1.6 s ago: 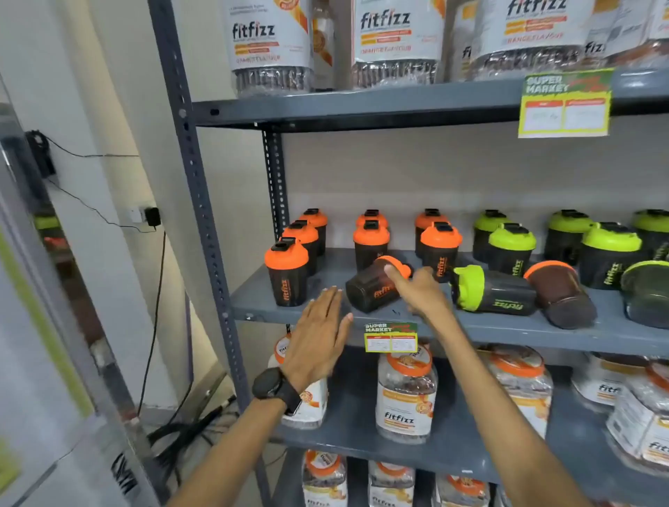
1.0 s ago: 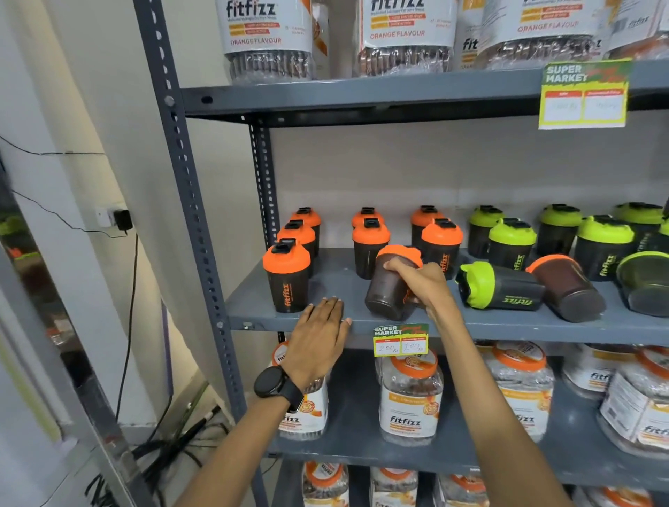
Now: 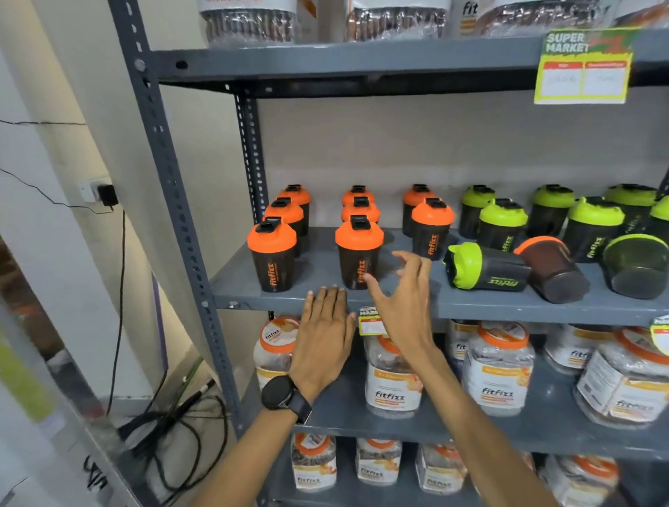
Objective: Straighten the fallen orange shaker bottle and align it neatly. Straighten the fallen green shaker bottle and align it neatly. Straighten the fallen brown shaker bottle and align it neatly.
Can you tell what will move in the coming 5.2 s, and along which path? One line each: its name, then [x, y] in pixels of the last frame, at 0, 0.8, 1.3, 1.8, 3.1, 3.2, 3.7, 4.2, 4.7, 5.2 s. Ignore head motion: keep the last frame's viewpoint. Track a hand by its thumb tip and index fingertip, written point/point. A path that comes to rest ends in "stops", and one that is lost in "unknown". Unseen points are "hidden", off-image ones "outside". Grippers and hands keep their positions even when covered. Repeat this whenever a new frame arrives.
green-lidded shaker bottle: [488, 269] [486, 266] [499, 251] [505, 252] stops
brown shaker bottle with orange lid: [552, 269] [552, 269] [552, 269] [550, 269] [457, 255] [442, 250] [437, 254] stops
green-lidded shaker bottle: [636, 267] [636, 267] [636, 267] [636, 267] [636, 267] [636, 267] [636, 267] [636, 267] [621, 266] [639, 268]
left hand: [349, 315]/[340, 294] [463, 299]/[439, 287] [462, 301]/[441, 286] [461, 304]/[441, 288] [427, 300]/[407, 284] [419, 303]/[401, 284] [432, 317]/[412, 292] [569, 324]/[542, 299] [597, 291]/[566, 287] [596, 293]/[561, 284]
right hand: [366, 278]/[395, 255] [487, 278]/[462, 237] [491, 254]/[517, 215] [563, 215]/[566, 224] [448, 260]/[493, 224] [430, 258]/[474, 224] [430, 271]/[480, 239] outside [663, 235]/outside [659, 246]/[653, 249]

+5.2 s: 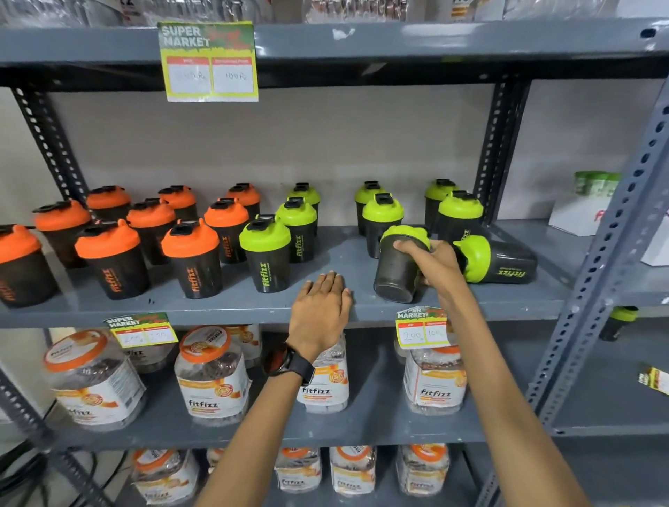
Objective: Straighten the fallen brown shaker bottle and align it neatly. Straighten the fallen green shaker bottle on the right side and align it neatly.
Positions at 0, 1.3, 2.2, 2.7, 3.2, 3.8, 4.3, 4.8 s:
green-lidded shaker bottle: [400, 263] [394, 251] [394, 251] [394, 251] [396, 246] stops
green-lidded shaker bottle: [495, 260] [493, 261] [491, 249] [494, 248] [485, 244] stops
left hand: [345, 291]/[336, 282] [375, 287]/[358, 276] [372, 291]/[359, 277] [434, 269]/[366, 263] [421, 268]/[372, 255] [428, 267]/[377, 252] stops
right hand: [393, 243]/[408, 245] [482, 277]/[475, 225] [478, 244]/[498, 219] [478, 271]/[533, 250] [462, 268]/[501, 251] stops

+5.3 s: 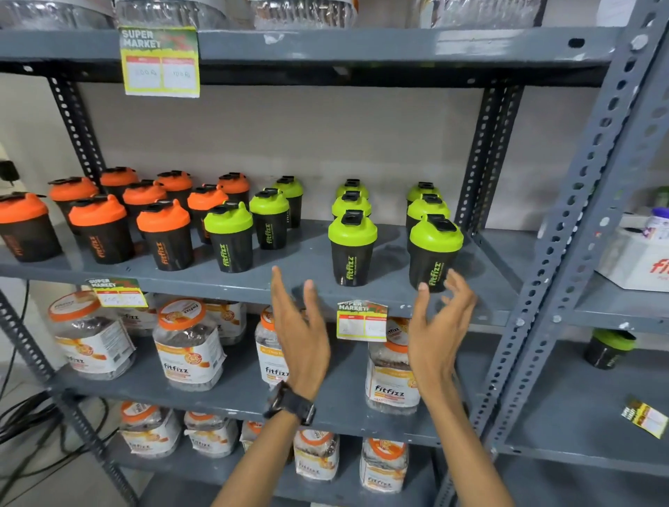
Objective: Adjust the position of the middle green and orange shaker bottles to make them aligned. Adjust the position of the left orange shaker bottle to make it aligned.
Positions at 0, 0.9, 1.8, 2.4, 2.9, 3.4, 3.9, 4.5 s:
green-lidded shaker bottle: [230, 237] [224, 233] [247, 231] [244, 234] [244, 240] stops
brown shaker bottle with orange lid: [166, 235] [164, 230] [188, 230] [179, 232] [177, 238] stops
orange-lidded shaker bottle: [25, 227] [25, 227] [25, 227] [25, 227] [25, 227] [25, 227] [48, 223] [48, 224]
left hand: [313, 283]/[275, 267] [179, 250]/[132, 233] [201, 251]/[172, 231] [196, 253]/[165, 232] [165, 262]/[117, 237] [19, 236]/outside [40, 241]/[2, 226] [39, 243]/[5, 224]
right hand: [426, 286]/[450, 271] [213, 256]/[262, 235] [227, 254]/[261, 244] [221, 257]/[256, 244] [199, 265]/[232, 243] [71, 249]/[109, 223] [75, 245]/[118, 231] [78, 250]/[112, 234]

